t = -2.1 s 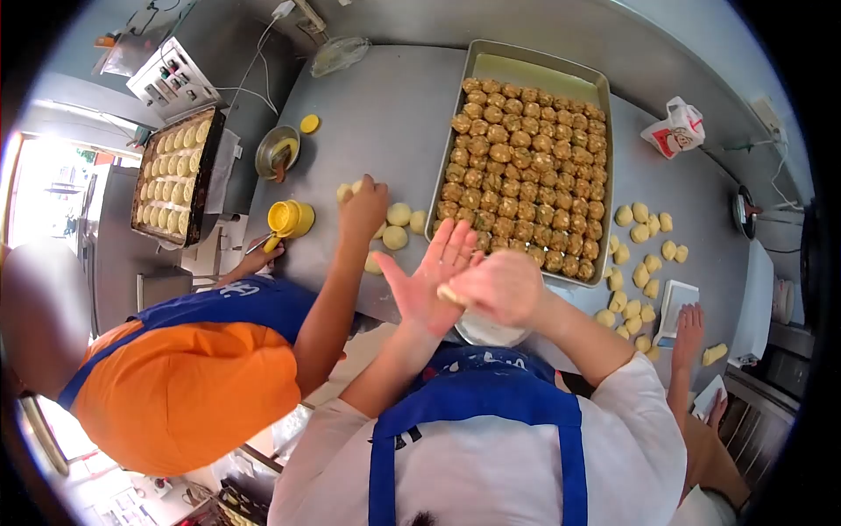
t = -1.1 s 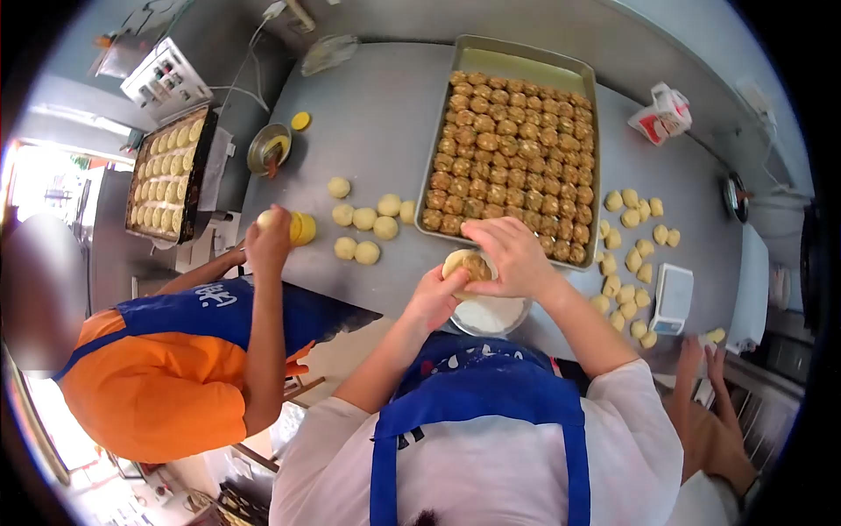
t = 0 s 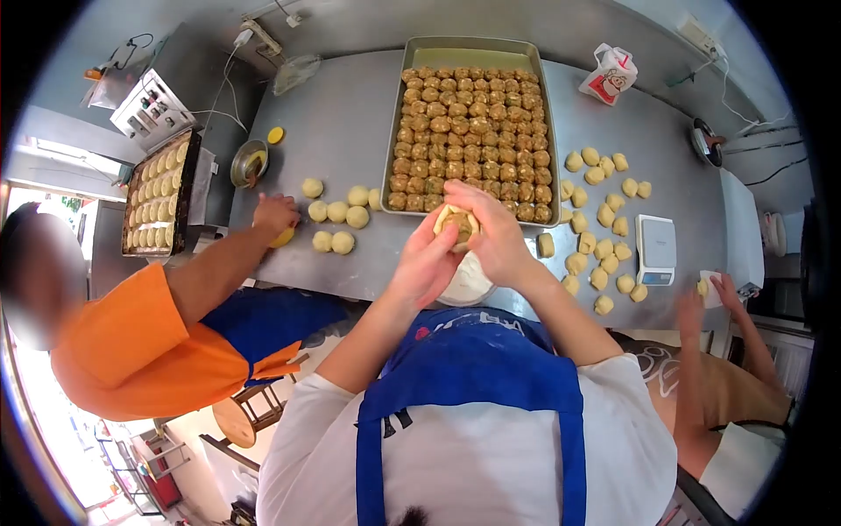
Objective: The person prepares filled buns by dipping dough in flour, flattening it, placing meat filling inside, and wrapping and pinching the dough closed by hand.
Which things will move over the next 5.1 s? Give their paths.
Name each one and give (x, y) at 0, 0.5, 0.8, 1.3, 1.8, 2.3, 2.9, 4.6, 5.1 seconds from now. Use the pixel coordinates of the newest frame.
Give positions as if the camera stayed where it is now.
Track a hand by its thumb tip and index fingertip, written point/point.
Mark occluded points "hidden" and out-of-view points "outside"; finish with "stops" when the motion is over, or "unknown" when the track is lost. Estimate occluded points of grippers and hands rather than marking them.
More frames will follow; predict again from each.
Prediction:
pale yellow dough piece: (456, 225) (445, 231) (447, 207) (439, 217) (449, 238) (433, 253) (338, 175) (332, 169) (332, 169)
brown meat filling ball: (459, 227) (450, 215) (445, 207) (435, 217) hidden hidden hidden hidden hidden
pale yellow dough piece: (545, 245) (545, 245) (545, 245) (545, 245) (545, 245) (545, 245) (545, 245) (430, 249) (420, 247)
left hand: (454, 224)/(466, 201) (445, 225)/(453, 200) (439, 212)/(442, 185) (429, 220)/(447, 194) (445, 238)/(440, 201) (399, 210)/(429, 204) (323, 172)/(330, 168) (378, 228)/(436, 206) (358, 202)/(435, 195)
right hand: (473, 224)/(462, 201) (451, 225)/(442, 216) (466, 201)/(452, 188) (457, 208)/(435, 207) (453, 230)/(430, 219) (411, 248)/(397, 221) (468, 304)/(468, 273) (398, 246)/(399, 207) (400, 217)/(395, 203)

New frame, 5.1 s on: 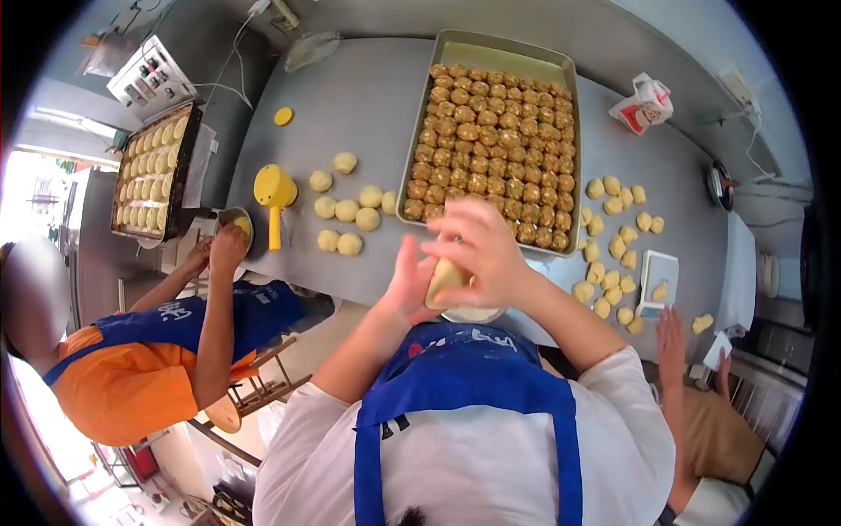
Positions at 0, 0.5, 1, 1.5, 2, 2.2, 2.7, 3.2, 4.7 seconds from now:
pale yellow dough piece: (447, 280) (422, 229) (426, 232) (482, 259) (488, 282) (493, 268) (482, 263) (493, 264) hidden
brown meat filling ball: hidden hidden (437, 176) (491, 270) (499, 305) (500, 293) (472, 286) (488, 289) hidden
left hand: (389, 231)/(471, 229) (403, 219)/(415, 212) (414, 224)/(424, 215) (467, 262)/(491, 250) (476, 284)/(492, 260) (474, 287)/(496, 252) (477, 291)/(480, 250) (482, 287)/(483, 241) (358, 181)/(354, 165)
right hand: (440, 262)/(435, 244) (439, 128)/(442, 110) (441, 190)/(443, 161) (479, 296)/(489, 253) (486, 311)/(488, 284) (498, 298)/(502, 267) (493, 288)/(473, 264) (492, 282)/(465, 270) (466, 302)/(472, 270)

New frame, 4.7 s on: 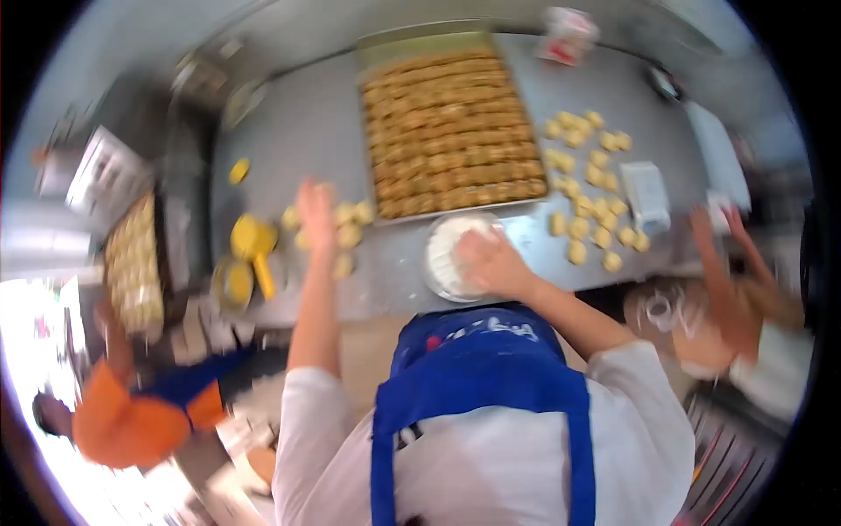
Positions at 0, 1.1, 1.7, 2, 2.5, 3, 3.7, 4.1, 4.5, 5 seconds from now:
pale yellow dough piece: (577, 252) (604, 246) (590, 248) (562, 254) (441, 275) (465, 267) (455, 264) (450, 262) (444, 260) (481, 262)
left hand: (327, 199)/(319, 186) (473, 215)/(491, 217) (460, 240)/(481, 238) (448, 246)/(469, 242) (439, 245)/(453, 238) (459, 232)/(482, 230) (396, 208)/(444, 189) (400, 218)/(449, 202) (396, 214)/(458, 209) (455, 251)/(475, 243)
right hand: (469, 275)/(463, 242) (571, 263)/(583, 250) (582, 254)/(589, 249) (554, 261)/(560, 253) (565, 247)/(570, 238) (565, 237)/(566, 235) (417, 232)/(411, 182) (417, 220)/(406, 224) (437, 232)/(419, 228) (493, 248)/(490, 239)

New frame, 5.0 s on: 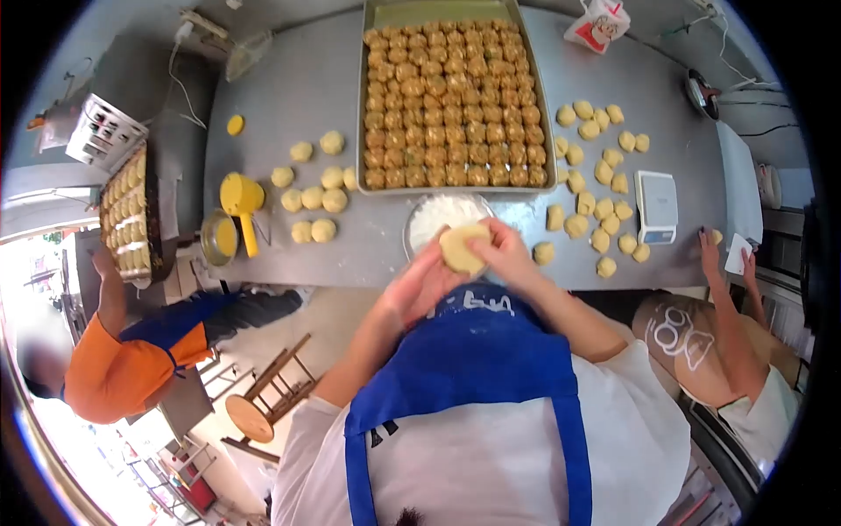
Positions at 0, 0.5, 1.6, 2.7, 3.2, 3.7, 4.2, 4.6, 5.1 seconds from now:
pale yellow dough piece: (464, 247) (523, 217) stops
white paper tissue: hidden hidden (415, 463) hidden hidden hidden hidden hidden (399, 514)
left hand: (426, 240)/(454, 231) (446, 331)/(447, 320) (387, 494)/(399, 463) (364, 465)/(368, 410) (379, 451)/(367, 407) (363, 457)/(350, 417) (379, 467)/(363, 432) (400, 474)/(383, 443) (418, 457)/(418, 444)
right hand: (472, 240)/(471, 228) (486, 303)/(485, 290) (438, 447)/(430, 430) (453, 520)/(436, 521) outside outside/(478, 525) (614, 440)/(618, 437) outside (426, 515)/(420, 509)

